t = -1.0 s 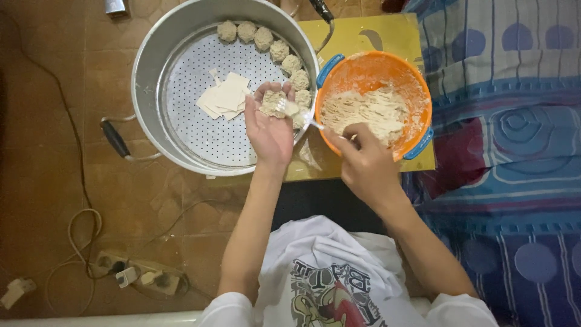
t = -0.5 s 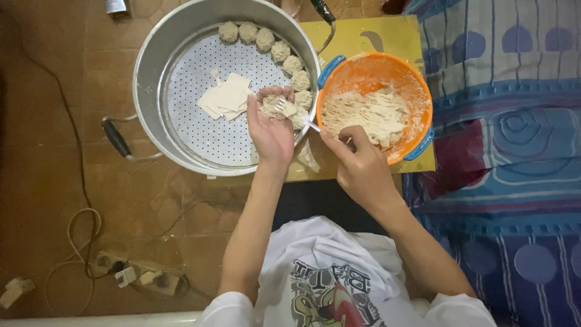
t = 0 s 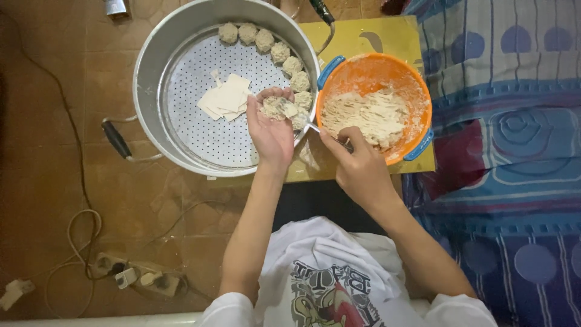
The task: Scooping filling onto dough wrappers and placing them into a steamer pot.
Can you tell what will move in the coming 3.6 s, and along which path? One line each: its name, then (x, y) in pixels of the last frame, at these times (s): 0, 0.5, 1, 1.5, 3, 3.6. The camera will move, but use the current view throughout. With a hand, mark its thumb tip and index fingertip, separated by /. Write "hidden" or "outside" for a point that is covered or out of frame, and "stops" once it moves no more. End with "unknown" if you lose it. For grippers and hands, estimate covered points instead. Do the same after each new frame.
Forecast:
metal fork: (307, 123) (307, 122) (310, 120) (318, 118) (393, 143) (391, 140)
dumpling with pale filling: (273, 108) (274, 108) (272, 105) (277, 97) (282, 109) (287, 110)
left hand: (246, 98)/(268, 91) (247, 98)/(270, 89) (242, 99)/(264, 87) (251, 98)/(262, 85) (268, 95)/(273, 88) (272, 98)/(281, 88)
right hand: (346, 151)/(317, 133) (347, 148)/(317, 133) (354, 151)/(324, 133) (359, 148)/(335, 130) (409, 150)/(406, 147) (406, 143)/(403, 137)

